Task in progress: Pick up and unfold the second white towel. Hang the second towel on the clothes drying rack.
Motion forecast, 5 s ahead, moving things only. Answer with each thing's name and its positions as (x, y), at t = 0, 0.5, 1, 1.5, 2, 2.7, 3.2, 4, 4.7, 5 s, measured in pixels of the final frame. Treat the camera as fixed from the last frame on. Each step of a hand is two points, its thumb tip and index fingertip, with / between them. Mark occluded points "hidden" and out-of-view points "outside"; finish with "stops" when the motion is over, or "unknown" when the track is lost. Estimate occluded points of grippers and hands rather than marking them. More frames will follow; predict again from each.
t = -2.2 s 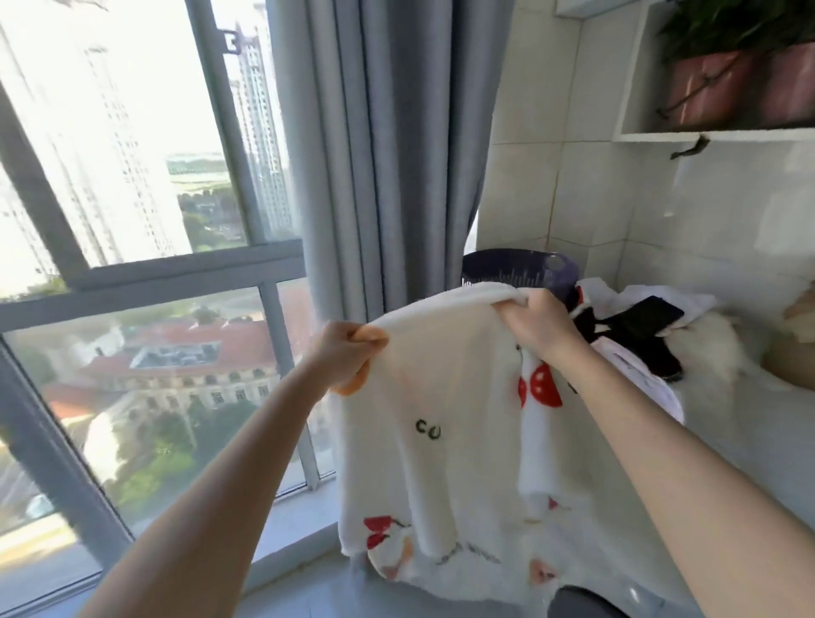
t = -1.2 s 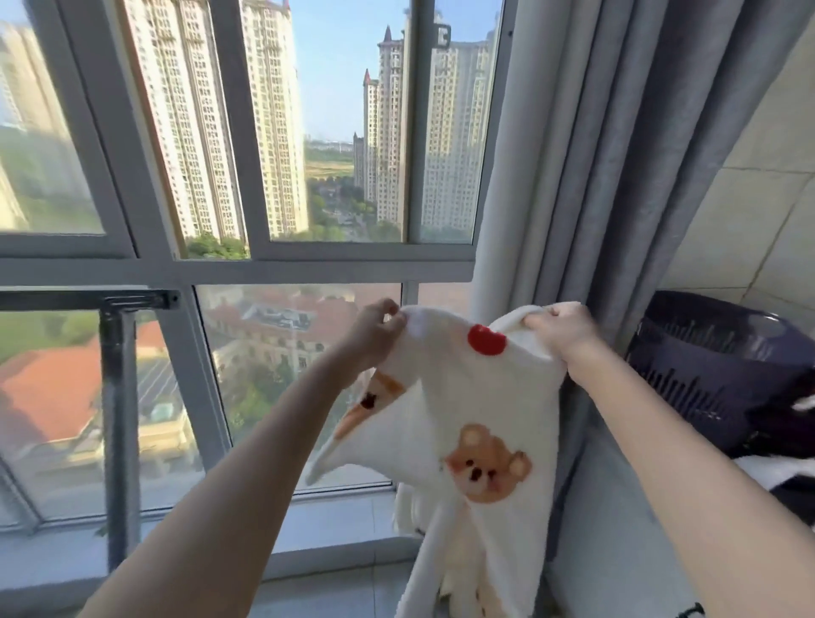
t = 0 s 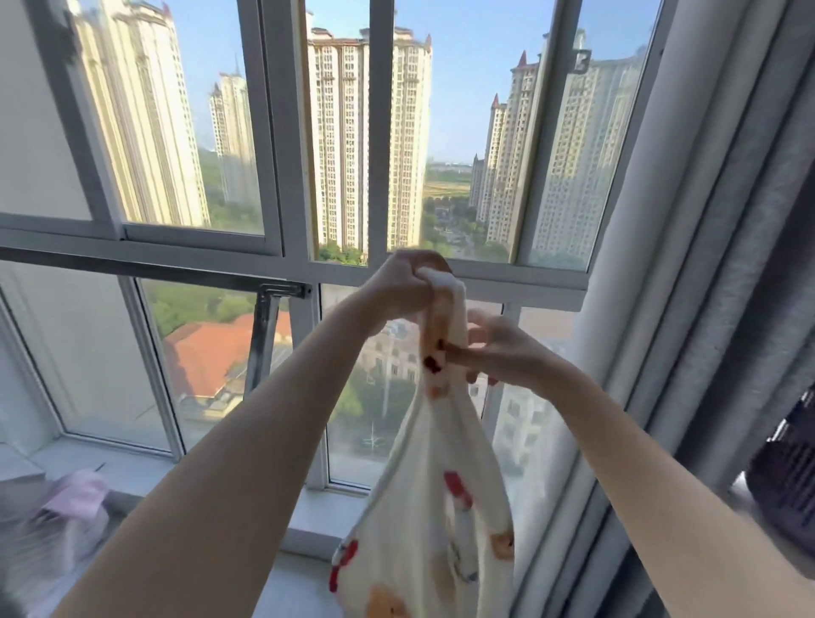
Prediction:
white towel with bear and cherry print: (433, 478) (402, 446) (374, 388) (349, 330) (296, 266) (172, 300) (182, 334) (192, 327) (201, 331) (179, 330)
left hand: (437, 288)/(456, 285) (402, 414)/(397, 404) (342, 297)/(353, 304) (345, 241)/(341, 211) (268, 202)/(265, 198) (64, 213)/(59, 219) (54, 410)/(63, 418) (119, 264)/(113, 275) (118, 262)/(116, 271) (41, 291)/(34, 305)
right hand: (436, 347)/(440, 341) (458, 273)/(434, 259) (434, 263)/(422, 261) (365, 246)/(367, 249) (291, 191)/(290, 185) (169, 213)/(161, 218) (182, 398)/(169, 397) (219, 255)/(219, 258) (195, 267)/(199, 263) (172, 260)/(166, 263)

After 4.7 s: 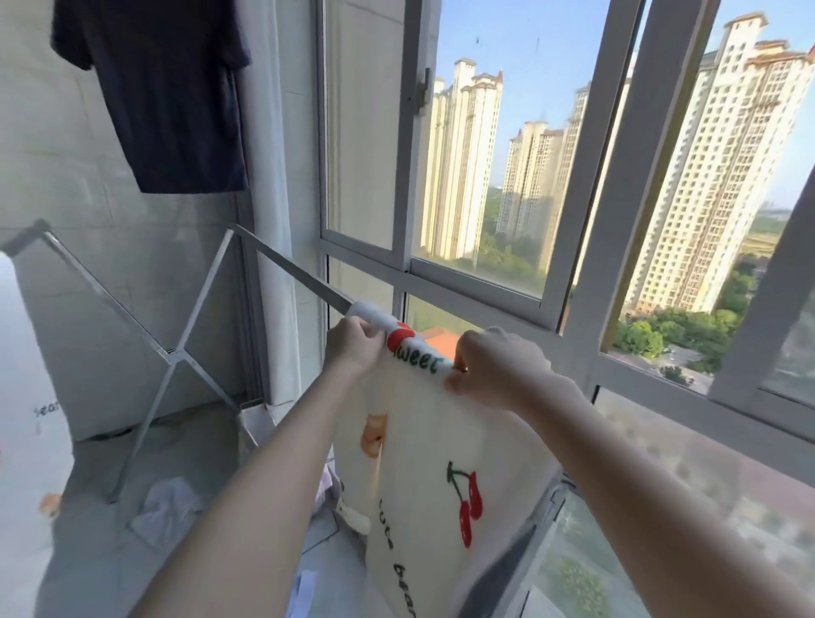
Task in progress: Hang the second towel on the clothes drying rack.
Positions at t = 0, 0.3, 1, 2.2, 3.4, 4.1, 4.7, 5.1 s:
white towel with bear and cherry print: (433, 452) (409, 442) (397, 421) (368, 405) (354, 378) (375, 399) (393, 455) (403, 454)
left hand: (379, 327)/(375, 333) (307, 343)/(298, 355) (358, 315)/(354, 330) (316, 303)/(316, 310) (302, 284)/(307, 290) (333, 287)/(338, 284) (474, 411)/(463, 375) (434, 341)/(436, 340)
right hand: (455, 368)/(461, 359) (430, 353)/(423, 352) (388, 311)/(385, 313) (370, 291)/(369, 299) (343, 295)/(344, 288) (406, 337)/(410, 341) (474, 370)/(467, 369) (447, 340)/(454, 336)

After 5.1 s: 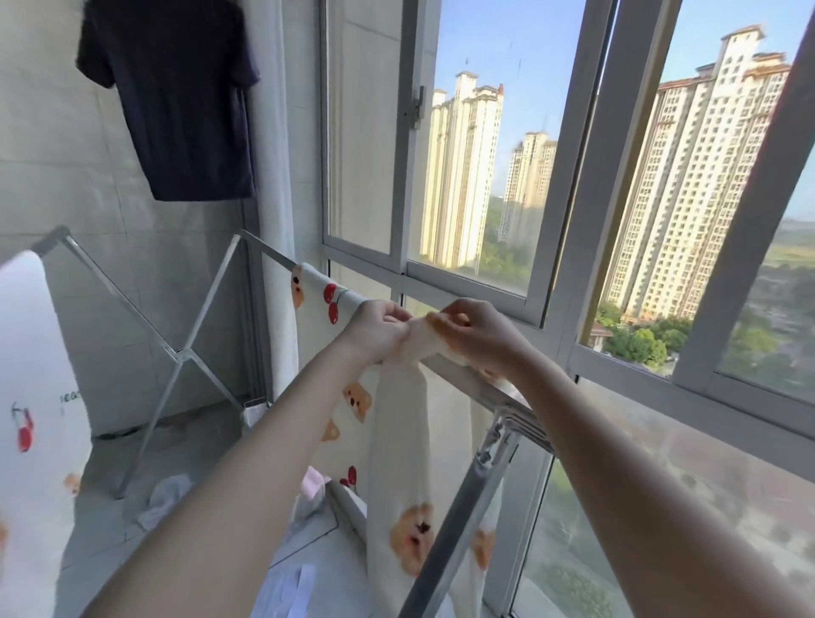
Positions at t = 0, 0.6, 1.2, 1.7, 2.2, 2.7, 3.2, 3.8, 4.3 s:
white towel with bear and cherry print: (388, 414) (377, 419) (396, 412) (376, 397) (350, 359) (332, 339) (333, 335) (329, 337) (336, 333)
left hand: (416, 320)/(418, 320) (431, 345)/(425, 351) (433, 336)/(434, 334) (396, 313)/(398, 318) (323, 271)/(330, 266) (310, 270)/(310, 263) (298, 263)/(295, 259) (293, 266)/(297, 277) (294, 263)/(296, 265)
right hand: (425, 318)/(433, 317) (496, 342)/(480, 347) (467, 365)/(472, 366) (429, 313)/(431, 316) (367, 277)/(358, 275) (318, 283)/(318, 285) (314, 291)/(310, 275) (330, 280)/(335, 279) (309, 269)/(314, 271)

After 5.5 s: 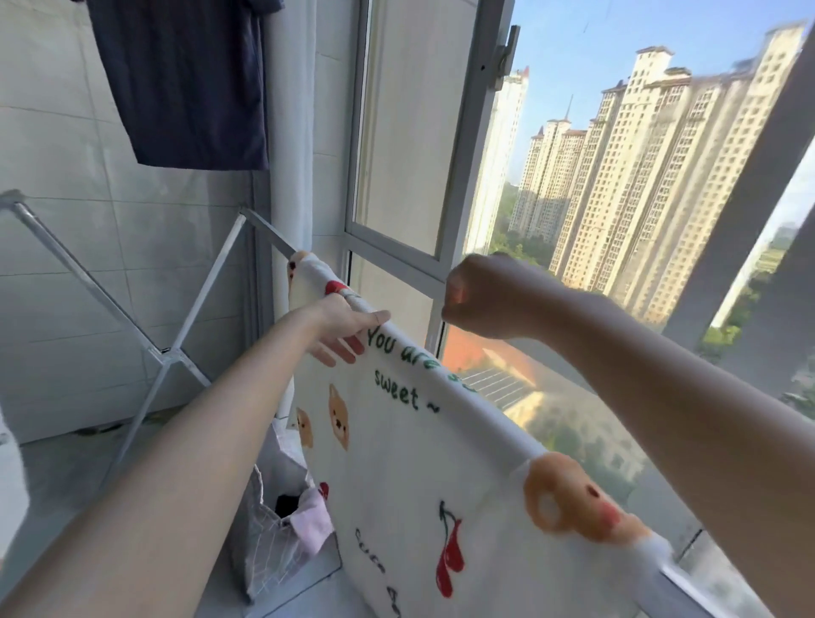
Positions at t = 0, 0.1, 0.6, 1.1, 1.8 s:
white towel with bear and cherry print: (414, 471) (412, 475) (455, 610) outside (461, 597)
left hand: (390, 314)/(367, 336) (402, 331)/(386, 349) (548, 455)/(558, 437) (702, 542)/(640, 531) outside
right hand: (442, 303)/(452, 310) (470, 315)/(477, 327) (625, 532)/(596, 514) (762, 602)/(695, 568) (786, 544)/(687, 546)

